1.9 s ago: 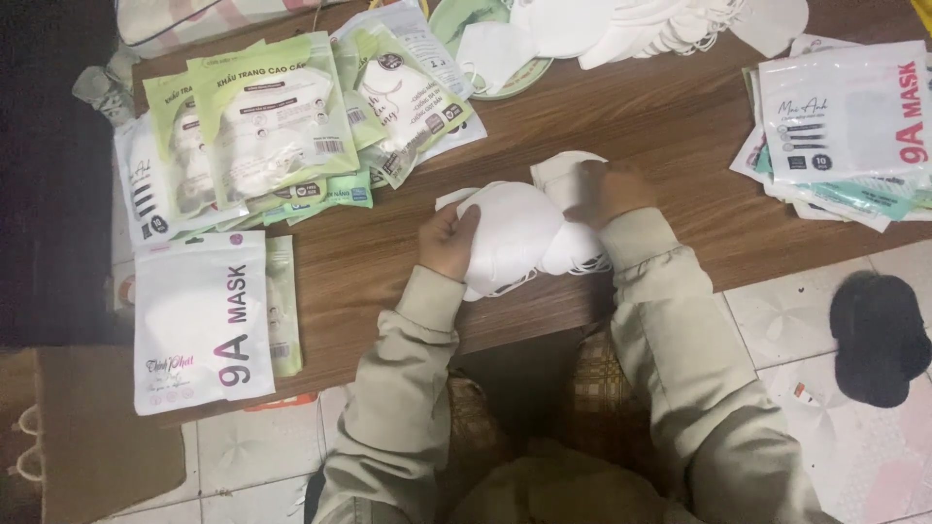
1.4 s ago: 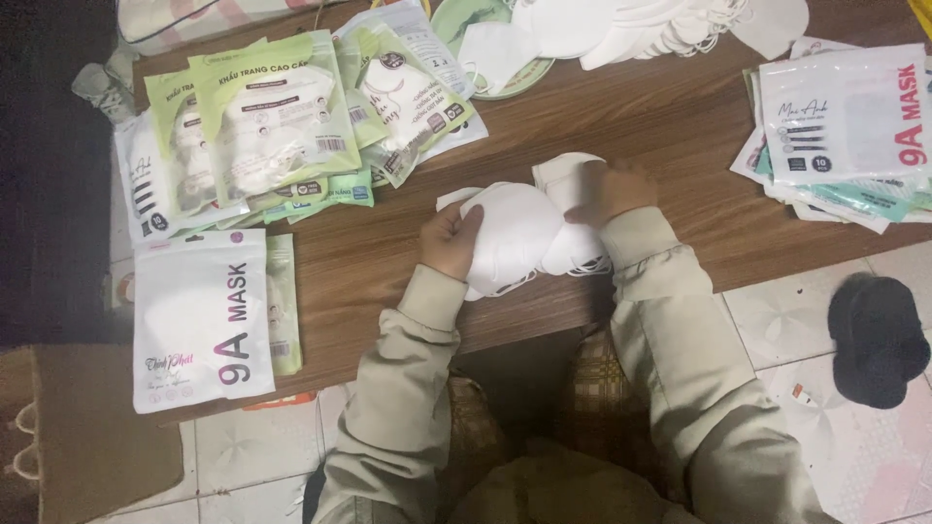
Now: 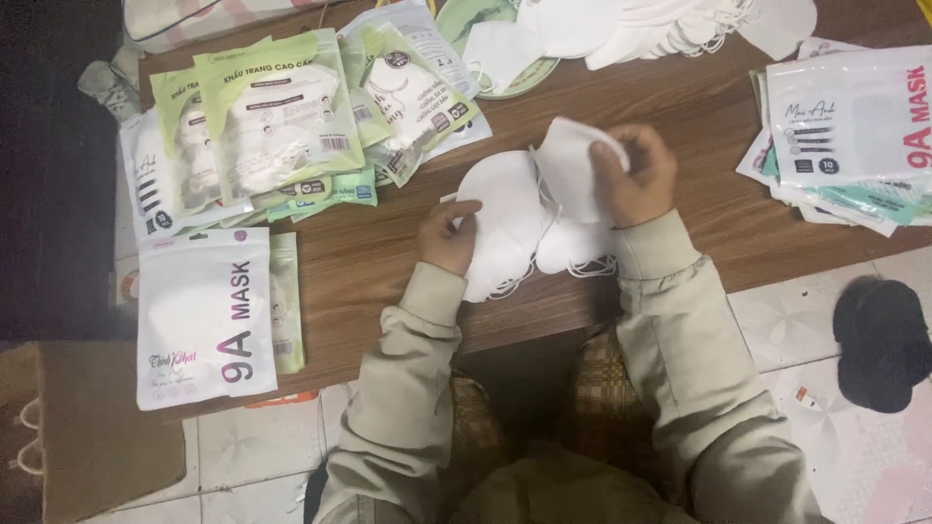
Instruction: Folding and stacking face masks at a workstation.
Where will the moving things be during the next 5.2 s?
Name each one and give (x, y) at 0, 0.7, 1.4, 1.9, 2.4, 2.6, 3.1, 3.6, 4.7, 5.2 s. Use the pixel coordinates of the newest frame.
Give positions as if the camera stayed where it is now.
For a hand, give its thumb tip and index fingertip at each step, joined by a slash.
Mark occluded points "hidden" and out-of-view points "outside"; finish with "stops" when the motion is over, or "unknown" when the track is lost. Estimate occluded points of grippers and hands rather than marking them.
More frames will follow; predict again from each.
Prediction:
white folded mask: (577, 169) (524, 238) hidden hidden hidden hidden hidden hidden hidden hidden
white folded mask: hidden (611, 193) (544, 183) (522, 195) (510, 214) hidden hidden hidden hidden hidden
left hand: (469, 216)/(479, 205) (488, 210)/(493, 212) (473, 209)/(471, 217) (445, 196)/(447, 184) (470, 199)/(474, 188) (460, 197)/(466, 187) stops
right hand: (593, 143)/(607, 139) (542, 174)/(538, 166) (581, 153)/(580, 148) (575, 148)/(575, 143) (546, 169)/(544, 165) (549, 168)/(546, 165) (575, 220)/(592, 176) (575, 216)/(596, 173) (589, 196)/(585, 173) (592, 196)/(583, 178)

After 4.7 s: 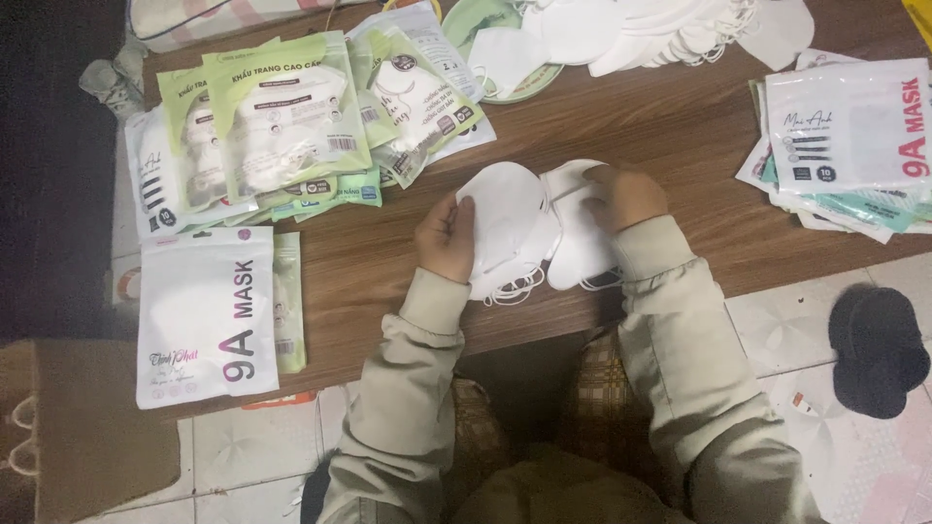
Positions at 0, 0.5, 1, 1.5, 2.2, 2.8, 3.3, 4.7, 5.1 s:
stack of white folded masks: (505, 229) (506, 228) (498, 225) (484, 222) (510, 245) (521, 237) (521, 236) (510, 239) (519, 237)
white folded mask: (578, 218) (579, 219) (590, 177) (542, 231) (529, 255) hidden hidden hidden hidden
white folded mask: hidden hidden hidden hidden hidden (579, 202) (581, 200) (528, 216) (523, 228)
left hand: (465, 197)/(470, 185) (466, 200)/(470, 188) (458, 196)/(462, 185) (450, 197)/(451, 185) (510, 219)/(512, 211) (488, 212)/(488, 192) (487, 209)/(485, 190) (481, 206)/(483, 200) (491, 210)/(493, 199)
right hand: (592, 199)/(587, 176) (594, 199)/(586, 181) (639, 139)/(639, 136) (560, 201)/(558, 187) (535, 206)/(535, 196) (580, 204)/(599, 164) (579, 209)/(602, 160) (553, 186)/(557, 179) (538, 190)/(542, 179)

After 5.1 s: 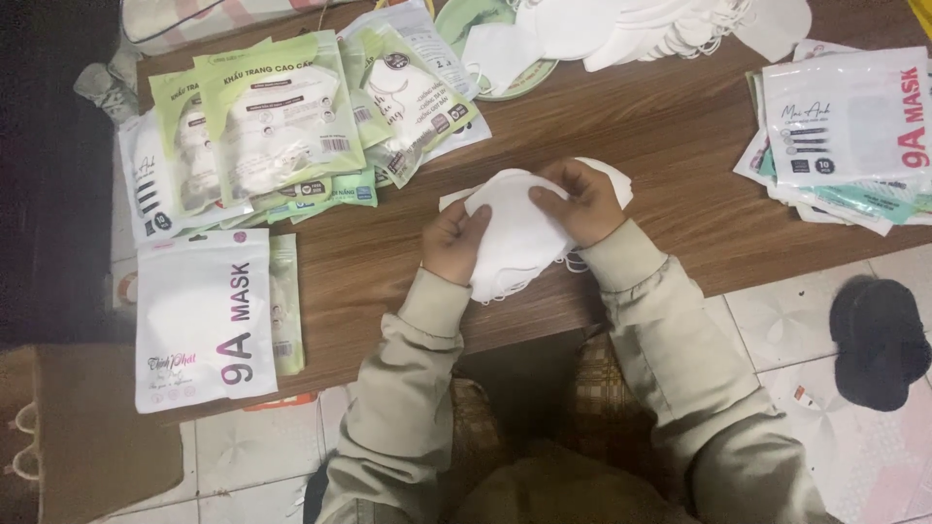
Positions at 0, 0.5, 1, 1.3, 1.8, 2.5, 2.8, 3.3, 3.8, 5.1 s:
stack of white folded masks: (514, 234) (515, 231) (503, 229) (503, 230) (503, 231) (498, 233) (492, 235) (507, 237) stops
white folded mask: hidden hidden (568, 203) (568, 203) (571, 204) (599, 139) (535, 224) (514, 238) hidden hidden
white folded mask: hidden hidden hidden hidden hidden (572, 208) (572, 208) (572, 208) (573, 202) (516, 227)
left hand: (486, 208)/(487, 197) (485, 210)/(459, 170) (482, 211)/(487, 193) (481, 213)/(487, 194) (485, 215)/(490, 198) (483, 209)/(487, 200) (458, 191)/(482, 198) (482, 204)/(489, 202) (484, 206)/(490, 204) (476, 202)/(487, 195)
right hand: (532, 187)/(536, 176) (524, 195)/(527, 169) (575, 166)/(581, 155) (573, 202)/(597, 166) (577, 199)/(601, 160) (639, 127)/(643, 123) (561, 176)/(558, 170) (576, 173)/(582, 162) (577, 197)/(598, 166) (516, 218)/(518, 175)

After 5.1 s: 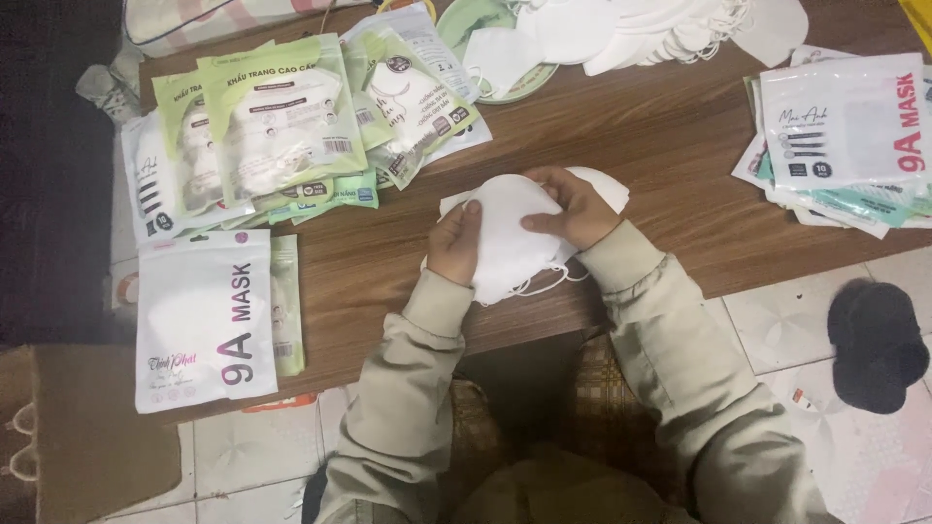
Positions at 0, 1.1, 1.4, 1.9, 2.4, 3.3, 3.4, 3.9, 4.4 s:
white folded mask: (600, 191) (600, 191) (600, 191) (573, 205) (595, 141) (510, 226) hidden hidden hidden
white folded mask: hidden hidden hidden hidden (572, 222) (572, 222) (572, 222) (573, 212) (588, 168)
left hand: (477, 205)/(488, 197) (474, 204)/(482, 196) (473, 204)/(483, 197) (475, 205)/(483, 197) (461, 206)/(467, 198) (471, 206)/(480, 200) (470, 206)/(478, 200) stops
right hand: (516, 221)/(519, 178) (583, 199)/(601, 170) (580, 200)/(612, 159) (585, 198)/(602, 165) (629, 131)/(644, 136) (556, 175)/(556, 176) (576, 173)/(582, 169) (584, 198)/(596, 180) (622, 149)/(634, 143)

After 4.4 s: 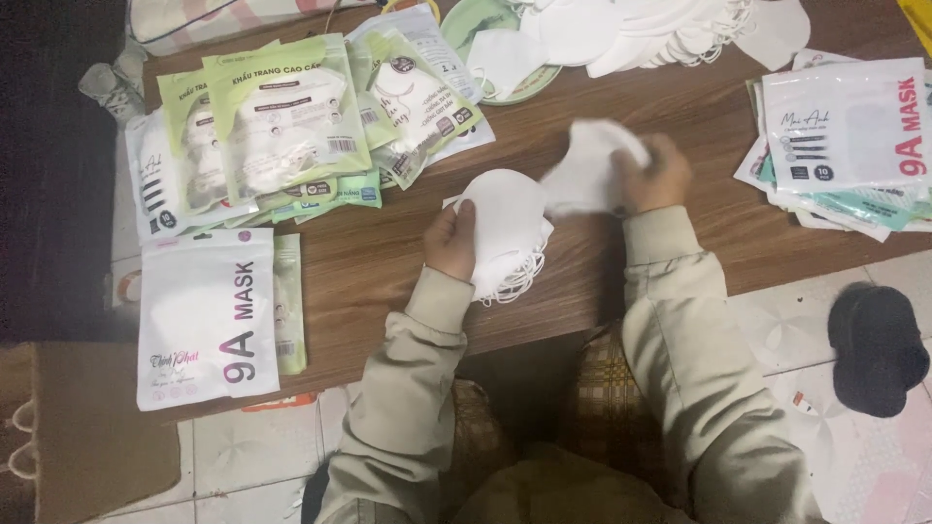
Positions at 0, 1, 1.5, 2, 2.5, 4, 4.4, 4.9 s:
stack of white folded masks: (504, 231) (521, 239) (520, 240) (516, 237) (476, 214) (486, 224) (496, 226) (493, 221)
white folded mask: (591, 169) (528, 232) hidden hidden hidden hidden hidden hidden
left hand: (465, 204)/(474, 200) (486, 210)/(487, 207) (489, 208)/(490, 204) (479, 203)/(486, 193) (452, 206)/(452, 186) (465, 209)/(466, 199) (477, 214)/(478, 203) (473, 213)/(475, 200)
right hand: (624, 151)/(636, 145) (535, 201)/(539, 194) (532, 205)/(534, 199) (521, 209)/(524, 188) (551, 164)/(536, 168) (587, 183)/(623, 119) (593, 195)/(628, 121) (603, 178)/(624, 149)

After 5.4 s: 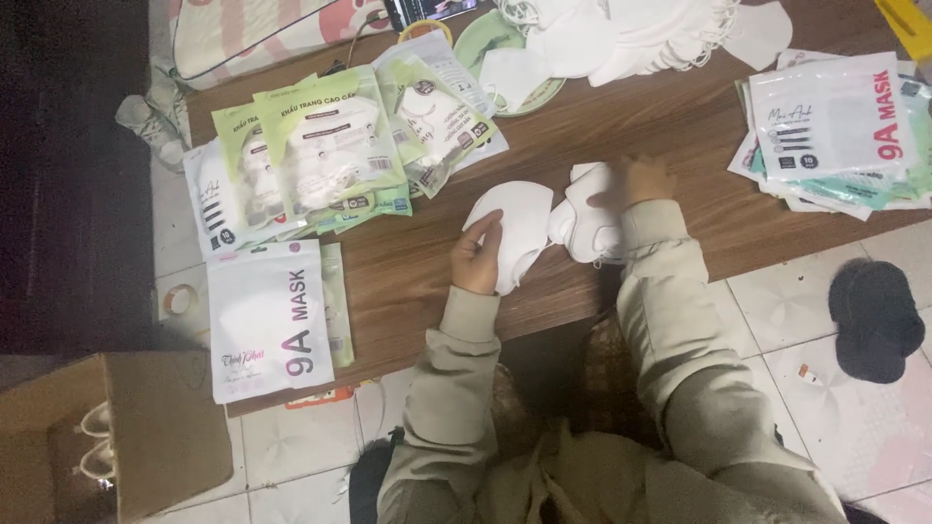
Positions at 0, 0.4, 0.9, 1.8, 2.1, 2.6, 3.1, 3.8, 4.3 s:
stack of white folded masks: (514, 230) (515, 229) (512, 228) (494, 219) (512, 225) (519, 236) (516, 233) (482, 223) (520, 240)
white folded mask: hidden (595, 209) (594, 208) (571, 230) (533, 250) (526, 242) hidden hidden hidden
white folded mask: hidden hidden hidden hidden (634, 194) (634, 194) (602, 207) (577, 213) (541, 252)
left hand: (496, 221)/(497, 211) (498, 219)/(497, 209) (496, 220)/(497, 210) (492, 215)/(486, 206) (506, 217)/(502, 209) (505, 220)/(505, 214) (498, 220)/(502, 215) (469, 215)/(468, 210) (505, 223)/(509, 217)
right hand: (594, 196)/(616, 164) (601, 193)/(617, 161) (605, 188)/(617, 162) (575, 187)/(575, 176) (527, 211)/(527, 202) (548, 187)/(548, 182) (585, 206)/(610, 161) (576, 183)/(581, 173) (525, 221)/(528, 215)

